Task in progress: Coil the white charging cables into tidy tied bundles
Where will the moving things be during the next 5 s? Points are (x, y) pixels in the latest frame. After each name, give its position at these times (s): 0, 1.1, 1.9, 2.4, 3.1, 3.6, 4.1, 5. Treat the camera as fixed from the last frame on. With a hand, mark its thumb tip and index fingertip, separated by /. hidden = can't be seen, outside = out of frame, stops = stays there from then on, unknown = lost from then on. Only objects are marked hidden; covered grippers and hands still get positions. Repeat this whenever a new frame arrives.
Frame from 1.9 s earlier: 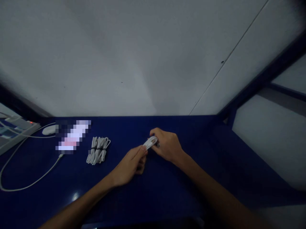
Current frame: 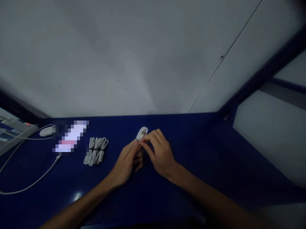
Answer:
white coiled charging cable: (139, 138) (142, 143) (142, 143) (141, 141) (140, 151) (142, 157) (143, 156) (145, 143)
left hand: (141, 140)/(142, 150) (140, 140)/(132, 158) (143, 140)/(145, 147) (143, 141)/(145, 140) (136, 152)/(142, 144) (139, 158)/(142, 148) (139, 157)/(143, 148) (141, 148)/(143, 143)
right hand: (142, 142)/(141, 145) (139, 148)/(137, 143) (144, 143)/(147, 148) (145, 142)/(143, 143) (146, 148)/(145, 147) (146, 147)/(147, 149) (146, 144)/(146, 149) (146, 144)/(147, 152)

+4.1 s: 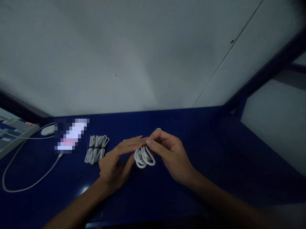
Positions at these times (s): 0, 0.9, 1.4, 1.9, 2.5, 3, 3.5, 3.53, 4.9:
white coiled charging cable: (144, 155) (146, 141) (145, 141) (145, 143) (144, 148) (145, 140) (147, 142) (147, 141) (144, 144)
left hand: (140, 155)/(143, 146) (142, 146)/(144, 140) (145, 140)/(145, 128) (145, 142)/(148, 126) (146, 140)/(152, 141) (145, 146)/(146, 142) (144, 140)/(147, 136) (144, 141)/(146, 134) (142, 140)/(145, 133)

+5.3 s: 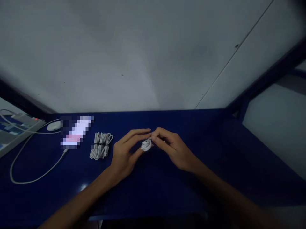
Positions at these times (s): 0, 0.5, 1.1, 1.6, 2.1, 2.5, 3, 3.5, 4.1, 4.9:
white coiled charging cable: (147, 144) (149, 144) (154, 142) (149, 140) (149, 141) (149, 138) (147, 137) (147, 138) (149, 140) (146, 136)
left hand: (150, 145)/(154, 136) (149, 137)/(146, 130) (150, 146)/(153, 139) (150, 138)/(154, 140) (149, 136)/(150, 130) (147, 136)/(148, 128) (147, 138)/(146, 130) (147, 138)/(147, 131) (149, 138)/(152, 135) (148, 137)/(149, 130)
right hand: (153, 138)/(153, 146) (151, 141)/(152, 149) (152, 137)/(153, 146) (153, 139)/(153, 147) (153, 138)/(153, 146) (154, 136)/(154, 144) (153, 139)/(151, 134) (155, 136)/(152, 138) (156, 137)/(149, 140) (151, 139)/(147, 138)

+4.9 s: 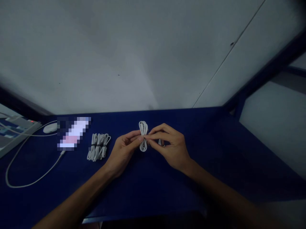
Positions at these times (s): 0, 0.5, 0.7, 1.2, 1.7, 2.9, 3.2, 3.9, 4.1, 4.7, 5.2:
white coiled charging cable: (143, 136) (143, 135) (143, 136) (144, 136) (144, 136) (149, 142) stops
left hand: (145, 137)/(146, 130) (144, 137)/(146, 130) (144, 136)/(146, 131) (145, 136)/(151, 133) (145, 136)/(152, 135) (150, 146)/(150, 140) (151, 147)/(151, 141) (151, 148)/(154, 142) (151, 148)/(153, 142) (151, 148)/(153, 143) (151, 148)/(154, 141)
right hand: (148, 139)/(144, 138) (146, 140)/(148, 134) (147, 139)/(146, 137) (149, 137)/(149, 138) (146, 138)/(147, 131) (152, 132)/(160, 148) (152, 133)/(161, 149) (152, 134)/(162, 149) (152, 134)/(162, 149) (151, 135)/(161, 151) (150, 133)/(161, 148)

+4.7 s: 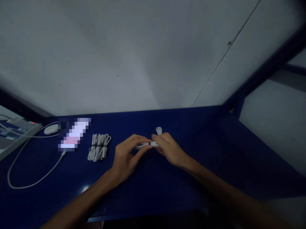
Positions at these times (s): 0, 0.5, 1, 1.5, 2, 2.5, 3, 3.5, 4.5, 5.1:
white coiled charging cable: (149, 144) (150, 143) (146, 138) (145, 138) (145, 140) (146, 138) (147, 139) (146, 138) (170, 131) (166, 137)
left hand: (151, 148)/(153, 143) (151, 147)/(154, 140) (146, 139)/(147, 137) (147, 142)/(149, 136) (148, 144)/(149, 138) (147, 142)/(147, 137) (147, 145)/(147, 139) (146, 142)/(148, 144) (149, 139)/(152, 146) (149, 141)/(152, 146)
right hand: (151, 135)/(161, 150) (150, 133)/(160, 148) (149, 135)/(148, 135) (151, 132)/(152, 136) (150, 132)/(152, 138) (149, 134)/(149, 136) (150, 134)/(152, 138) (149, 135)/(146, 131) (166, 124)/(168, 124) (164, 129)/(166, 129)

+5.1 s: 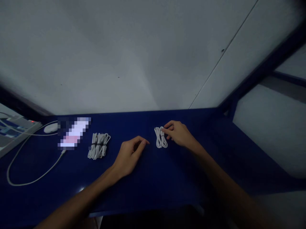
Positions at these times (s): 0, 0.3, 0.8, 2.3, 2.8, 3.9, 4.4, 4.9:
white cable bundle with black tie: (99, 146) (99, 146) (99, 146) (99, 146) (100, 147) (137, 150) (136, 151) (147, 133)
left hand: (147, 141)/(150, 145) (147, 141)/(149, 146) (146, 141)/(149, 144) (81, 141)/(78, 134) (96, 137)/(96, 138) (103, 137)/(97, 136) (115, 134)/(114, 134) (149, 136)/(153, 136)
right hand: (162, 130)/(164, 129) (162, 130)/(163, 129) (162, 131)/(162, 130) (100, 139)/(108, 143) (96, 137)/(106, 139) (138, 140)/(144, 147) (138, 141)/(144, 150) (149, 128)/(151, 135)

